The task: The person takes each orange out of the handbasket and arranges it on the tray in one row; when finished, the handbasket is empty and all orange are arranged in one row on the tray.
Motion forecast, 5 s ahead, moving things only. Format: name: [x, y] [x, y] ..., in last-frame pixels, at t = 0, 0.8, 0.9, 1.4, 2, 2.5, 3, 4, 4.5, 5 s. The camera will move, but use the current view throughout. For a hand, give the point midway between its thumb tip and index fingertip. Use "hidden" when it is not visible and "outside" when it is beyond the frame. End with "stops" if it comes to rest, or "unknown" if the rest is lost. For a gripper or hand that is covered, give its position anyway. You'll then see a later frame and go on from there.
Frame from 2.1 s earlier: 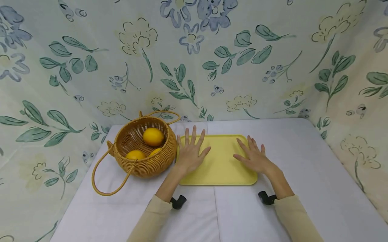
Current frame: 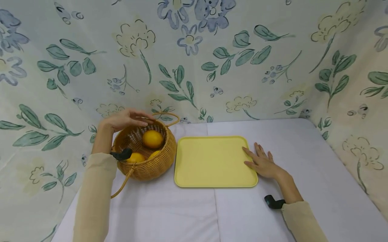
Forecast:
orange: [152, 139] [152, 139] [152, 139] [153, 140] [152, 144] [152, 145] [152, 145] [149, 140] [146, 129] [148, 122]
left hand: [152, 122] [156, 132] [157, 133] [156, 136] [155, 141] [156, 142] [156, 142] [155, 136] [148, 127] [149, 119]

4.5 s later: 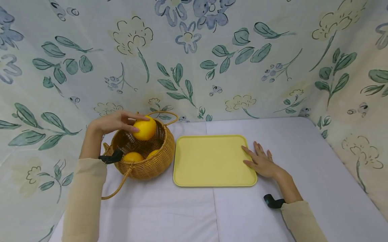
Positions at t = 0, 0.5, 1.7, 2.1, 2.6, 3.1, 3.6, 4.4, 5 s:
orange: [144, 128] [146, 121] [194, 134] [193, 138] stops
left hand: [146, 126] [148, 118] [199, 130] [199, 134] stops

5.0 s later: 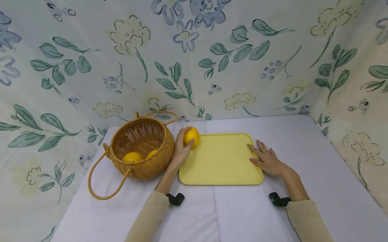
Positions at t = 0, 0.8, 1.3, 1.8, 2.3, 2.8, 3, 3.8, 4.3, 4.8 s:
left hand: [195, 133] [196, 133] [199, 129] [190, 117] [153, 103] [152, 129] [153, 134] [153, 146] [155, 151] [157, 152]

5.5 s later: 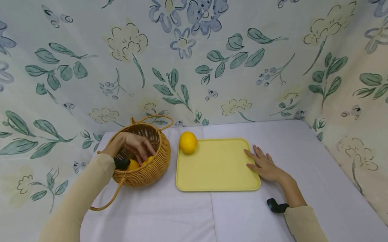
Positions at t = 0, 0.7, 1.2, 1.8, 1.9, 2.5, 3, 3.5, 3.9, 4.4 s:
orange: [148, 161] [148, 161] [147, 161] [147, 161] [147, 161] [147, 158] [148, 154] stops
left hand: [153, 158] [154, 159] [154, 159] [153, 159] [153, 160] [153, 153] [153, 148] stops

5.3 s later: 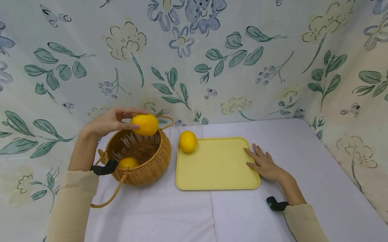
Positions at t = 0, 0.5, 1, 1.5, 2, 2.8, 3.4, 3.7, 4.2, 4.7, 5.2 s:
orange: [144, 124] [180, 124] [211, 138] [212, 142] [210, 143] [205, 141] stops
left hand: [147, 120] [185, 124] [221, 141] [222, 143] [214, 144] [208, 142] stops

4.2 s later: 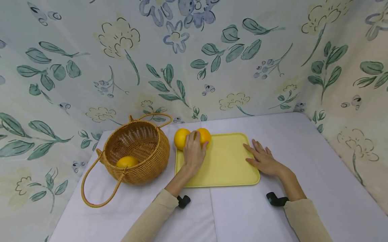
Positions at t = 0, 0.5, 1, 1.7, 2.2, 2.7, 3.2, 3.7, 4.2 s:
left hand: [207, 137] [207, 137] [207, 137] [206, 136] [187, 118] [150, 109] [140, 125] [141, 139] [140, 150]

